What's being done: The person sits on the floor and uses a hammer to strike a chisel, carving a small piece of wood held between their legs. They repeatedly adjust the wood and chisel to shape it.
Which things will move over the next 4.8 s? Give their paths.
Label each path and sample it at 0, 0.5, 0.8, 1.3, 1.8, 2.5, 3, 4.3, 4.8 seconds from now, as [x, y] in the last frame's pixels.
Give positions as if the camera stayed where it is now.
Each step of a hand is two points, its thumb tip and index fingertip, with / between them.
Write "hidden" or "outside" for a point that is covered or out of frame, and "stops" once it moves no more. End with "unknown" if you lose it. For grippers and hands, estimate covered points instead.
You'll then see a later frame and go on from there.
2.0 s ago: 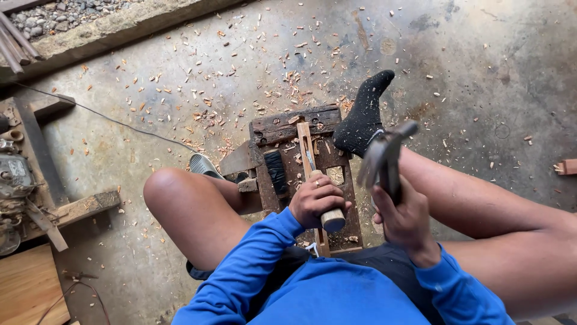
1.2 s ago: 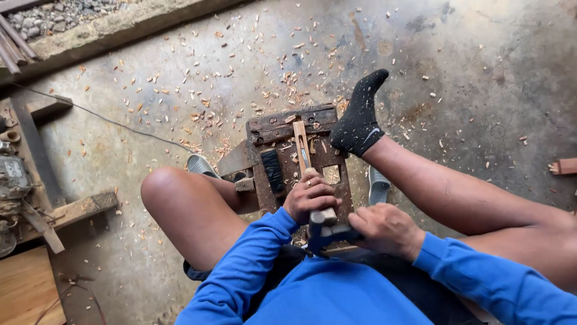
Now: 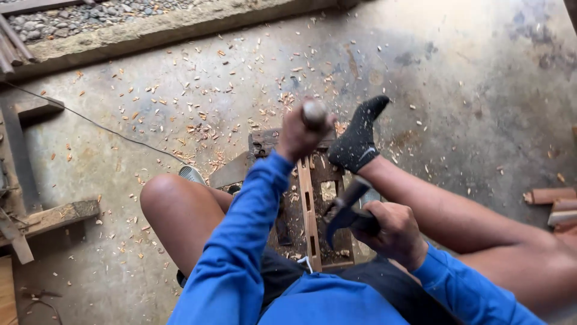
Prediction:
claw hammer: [353, 215] [380, 188] [382, 184] [471, 215] [381, 143] [385, 169] [373, 198] [344, 298] [327, 238]
wooden-handled chisel: [312, 118] [299, 117] [297, 119] [313, 128] [310, 112] [321, 128] [309, 197] [314, 194] [315, 187]
left hand: [331, 115]/[321, 111] [322, 112]/[314, 108] [320, 113]/[311, 109] [333, 123]/[322, 114] [331, 117]/[321, 108] [350, 136]/[341, 128] [336, 210]/[325, 207] [337, 207]/[329, 204] [335, 194]/[328, 193]
right hand: [352, 228]/[365, 212] [368, 200]/[376, 193] [368, 197]/[375, 189] [379, 189]/[386, 172] [365, 165]/[367, 164] [376, 191]/[367, 187] [365, 217]/[363, 221] [348, 266]/[352, 254] [348, 242]/[352, 228]

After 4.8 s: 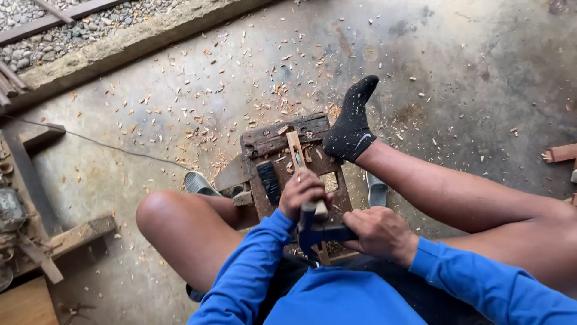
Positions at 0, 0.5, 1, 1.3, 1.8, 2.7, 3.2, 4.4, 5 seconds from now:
claw hammer: [328, 234] [379, 169] [379, 163] [379, 161] [335, 142] [393, 132] [374, 131] [369, 32] [334, 58]
wooden-handled chisel: [310, 185] [265, 115] [276, 137] [281, 130] [298, 154] [271, 111] [281, 94] [306, 97] [331, 161]
left hand: [331, 190]/[324, 190] [297, 103]/[283, 101] [299, 122]/[291, 122] [303, 118]/[295, 118] [325, 147]/[321, 143] [275, 77]/[272, 85] [296, 85]/[275, 80] [321, 93]/[315, 90] [341, 161]/[341, 142]
right hand: [350, 235]/[352, 221] [367, 190]/[379, 183] [371, 180]/[379, 175] [370, 180]/[379, 176] [337, 167]/[354, 155] [382, 151]/[380, 152] [365, 151]/[364, 154] outside/[348, 12] [331, 75]/[347, 88]

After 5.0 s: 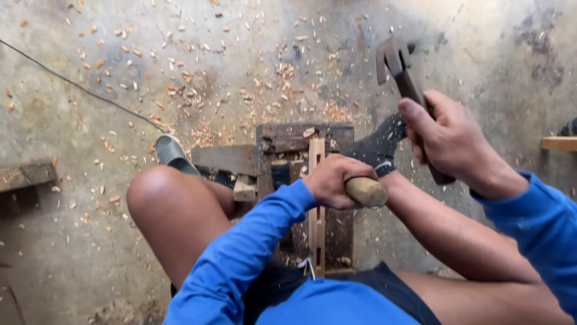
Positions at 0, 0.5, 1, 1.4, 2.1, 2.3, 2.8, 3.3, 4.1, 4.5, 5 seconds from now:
claw hammer: [408, 90] [437, 71] [448, 35] [400, 86] [366, 83] [463, 34] [463, 42] [391, 133] [383, 225] [385, 232] [389, 224]
wooden-handled chisel: [353, 187] [336, 96] [336, 94] [346, 225] [333, 102] [332, 101] [334, 101] [331, 110] [336, 177] [336, 162] [339, 160]
left hand: [364, 190]/[370, 171] [356, 100]/[348, 94] [353, 100]/[345, 94] [347, 221]/[362, 210] [348, 107]/[340, 110] [349, 106]/[343, 109] [349, 106]/[341, 110] [350, 107]/[341, 108] [371, 192]/[362, 176] [368, 166]/[354, 158] [364, 162]/[355, 158]
right hand: [402, 108]/[407, 125] outside/[437, 33] [378, 108]/[402, 102] [392, 98]/[400, 114] [362, 100]/[376, 78] [423, 2]/[430, 18] [407, 16]/[429, 30] [380, 156]/[389, 146] [362, 241]/[368, 234] [364, 247]/[369, 241] [367, 241]/[374, 234]

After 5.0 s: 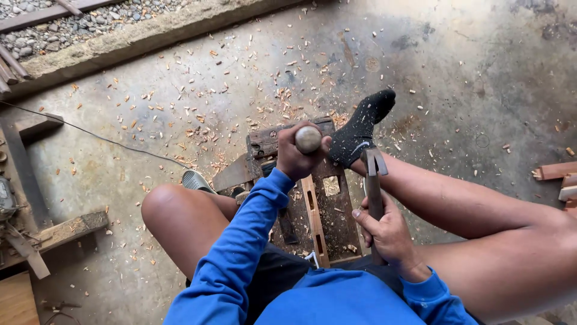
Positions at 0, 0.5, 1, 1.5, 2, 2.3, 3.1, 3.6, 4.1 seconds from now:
claw hammer: [373, 193] [374, 170] [342, 152] [349, 163] [396, 195] [396, 192] [371, 179] [378, 153] [324, 178]
wooden-handled chisel: [307, 143] [304, 135] [306, 154] [293, 114] [324, 219] [295, 182] [285, 147] [291, 149] [296, 154]
left hand: [328, 139]/[320, 138] [327, 131]/[318, 132] [332, 151]/[327, 139] [312, 115]/[309, 116] [334, 234]/[343, 230] [325, 175]/[317, 169] [308, 140]/[300, 138] [313, 145]/[307, 142] [318, 158]/[311, 144]
right hand: [355, 213]/[362, 206] [356, 191]/[362, 180] [349, 173]/[367, 160] [350, 183]/[357, 180] [393, 205]/[380, 212] [392, 201]/[380, 209] [370, 191]/[360, 195] [362, 179]/[358, 171] [315, 203]/[330, 177]

